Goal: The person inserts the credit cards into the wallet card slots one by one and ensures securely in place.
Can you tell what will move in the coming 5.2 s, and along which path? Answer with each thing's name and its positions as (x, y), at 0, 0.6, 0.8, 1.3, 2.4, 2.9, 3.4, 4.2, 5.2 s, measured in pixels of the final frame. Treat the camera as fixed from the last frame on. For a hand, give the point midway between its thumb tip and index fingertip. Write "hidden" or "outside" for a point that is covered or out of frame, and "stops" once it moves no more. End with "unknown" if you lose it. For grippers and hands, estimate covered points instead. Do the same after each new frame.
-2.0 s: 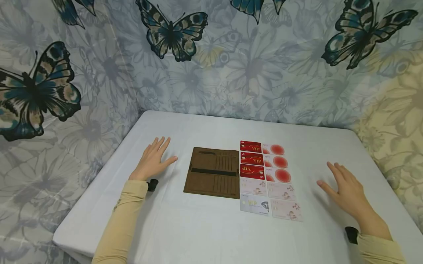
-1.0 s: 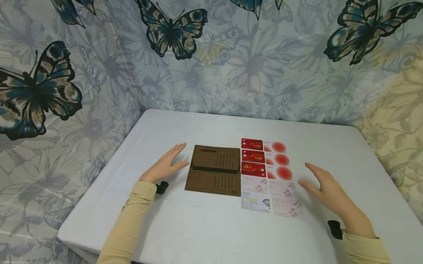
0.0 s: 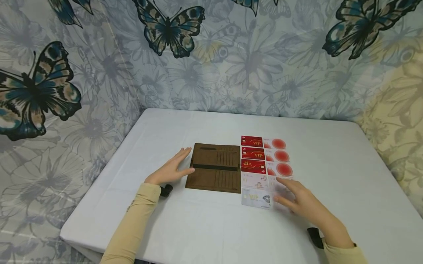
silver VIP card: (256, 198) (256, 198) (256, 198) (256, 198) (256, 198) (255, 200) (250, 200) (232, 176) (225, 178)
left hand: (197, 159) (197, 164) (198, 166) (199, 171) stops
right hand: (281, 190) (274, 201) (274, 202) (274, 202) (274, 203) (275, 203) (269, 197) (251, 174) (242, 174)

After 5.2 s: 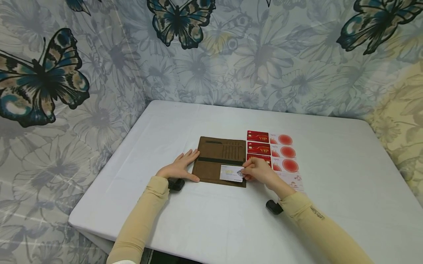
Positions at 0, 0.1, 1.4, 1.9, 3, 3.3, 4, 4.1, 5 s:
silver VIP card: (231, 173) (230, 173) (226, 173) (226, 173) (224, 172) stops
right hand: (249, 169) (248, 169) (239, 169) (240, 176) (235, 176) (234, 176) stops

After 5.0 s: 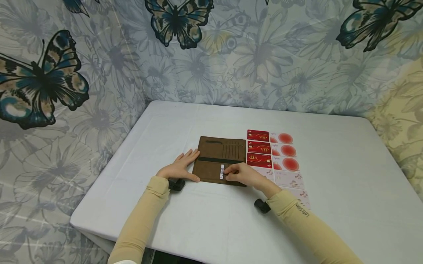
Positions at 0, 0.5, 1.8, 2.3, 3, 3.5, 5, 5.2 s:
pale pink floral card: (299, 197) (299, 197) (299, 197) (299, 197) (299, 197) (294, 198) (279, 178) (272, 170)
right hand: (230, 176) (243, 178) (308, 187) (314, 194) (313, 198) (312, 201) (298, 174) (291, 168)

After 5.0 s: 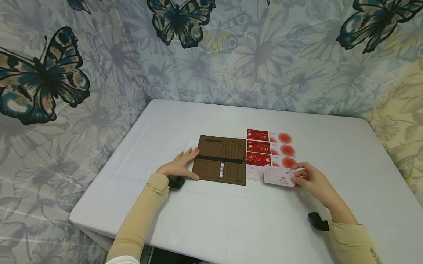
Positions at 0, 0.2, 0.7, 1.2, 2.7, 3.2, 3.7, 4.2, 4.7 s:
pale pink floral card: (279, 176) (271, 168) (250, 167) (240, 167) (235, 172) (233, 171) stops
right hand: (298, 174) (290, 167) (268, 167) (256, 167) (249, 168) (246, 168) (244, 168) (248, 177) (244, 177)

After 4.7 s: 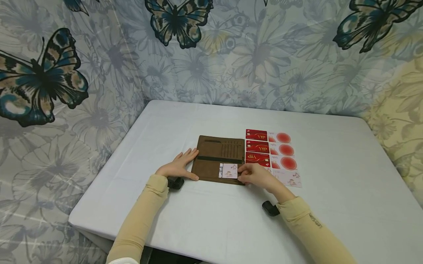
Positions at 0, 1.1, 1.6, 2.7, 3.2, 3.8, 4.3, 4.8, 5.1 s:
right hand: (243, 177) (236, 176) (236, 176) (236, 177) (236, 176) (236, 177) (235, 177) (234, 177) (233, 181)

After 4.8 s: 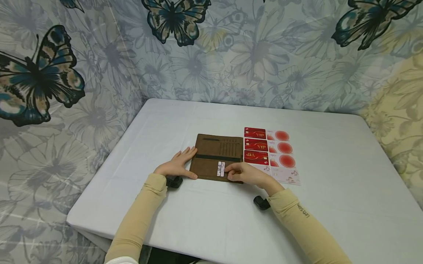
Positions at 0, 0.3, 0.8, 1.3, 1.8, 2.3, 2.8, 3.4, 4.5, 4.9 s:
pale pink floral card: (264, 170) (264, 170) (264, 170) (264, 170) (264, 170) (264, 170) (264, 170) (264, 170) (257, 173) (256, 173)
right hand: (232, 176) (231, 180) (231, 181) (239, 180) (255, 177) (269, 171) (271, 171) (270, 173) (271, 174) (272, 168)

